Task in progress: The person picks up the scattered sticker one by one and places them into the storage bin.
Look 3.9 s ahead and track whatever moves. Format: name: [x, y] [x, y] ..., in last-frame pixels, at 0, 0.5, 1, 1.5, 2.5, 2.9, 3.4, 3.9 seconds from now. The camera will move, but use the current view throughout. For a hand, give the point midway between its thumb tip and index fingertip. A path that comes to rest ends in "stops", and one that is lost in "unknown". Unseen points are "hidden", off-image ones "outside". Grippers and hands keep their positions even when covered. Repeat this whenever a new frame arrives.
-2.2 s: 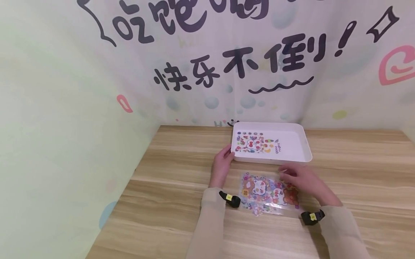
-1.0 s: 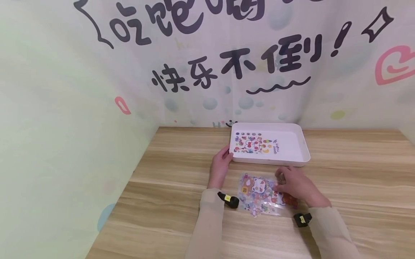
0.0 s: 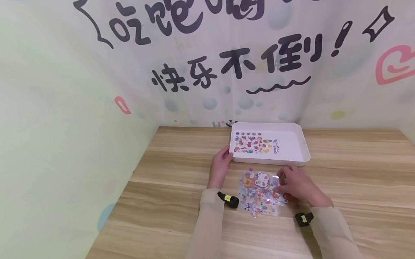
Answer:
clear sticker sheet with white and brown bears: [271, 186] [273, 185] [272, 185] [270, 185] [265, 182] [267, 181] [270, 177] [270, 174]
right hand: [274, 183] [276, 181] [280, 177] [281, 179] [283, 181] [285, 177] [285, 171] [289, 168]

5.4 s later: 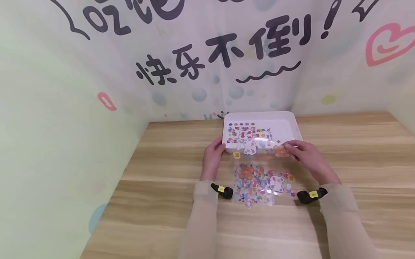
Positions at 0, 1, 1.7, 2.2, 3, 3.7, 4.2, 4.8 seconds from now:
clear sticker sheet with white and brown bears: [262, 149] [258, 137] [253, 134] stops
right hand: [283, 146] [281, 135] [273, 129] [270, 128] [271, 132] stops

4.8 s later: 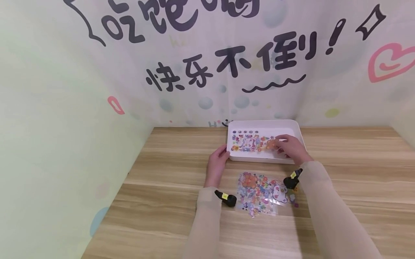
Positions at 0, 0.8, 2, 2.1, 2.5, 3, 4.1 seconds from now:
right hand: [275, 140] [276, 142] [277, 142] [277, 141] [277, 141] [278, 140] [283, 135]

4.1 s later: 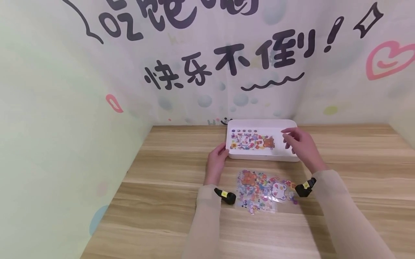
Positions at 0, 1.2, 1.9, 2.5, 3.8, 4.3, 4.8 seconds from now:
right hand: [282, 133] [286, 147] [283, 154] [272, 164] [265, 181] [267, 180] [268, 175]

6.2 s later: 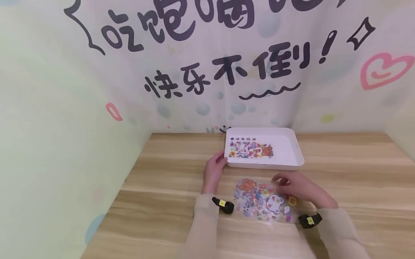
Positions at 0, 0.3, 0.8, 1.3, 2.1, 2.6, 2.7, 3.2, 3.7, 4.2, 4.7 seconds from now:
clear sticker sheet with brown and white bears: [264, 197] [260, 196] [260, 191] [260, 189] [260, 189] [262, 190] [262, 190] [263, 185] [262, 181] [264, 177] [265, 177]
clear sticker sheet with small colorful characters: [260, 206] [260, 206] [260, 208] [261, 207] [260, 208] [264, 206] [264, 206] [268, 204] [269, 200] stops
right hand: [273, 185] [272, 186] [276, 183] [281, 185] [282, 183] [283, 181] [283, 181] [285, 178] [286, 175] [287, 172] [288, 171]

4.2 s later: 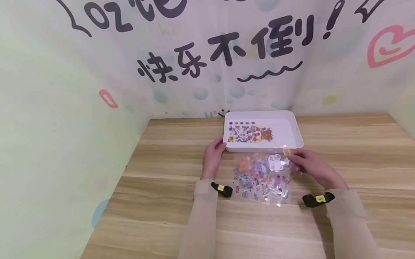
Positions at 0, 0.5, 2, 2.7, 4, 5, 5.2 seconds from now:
clear sticker sheet with brown and white bears: [263, 163] [264, 163] [269, 148] [266, 141] [257, 130] [252, 126] [252, 128]
right hand: [287, 157] [287, 157] [292, 148] [291, 144] [283, 134] [276, 127] [275, 127]

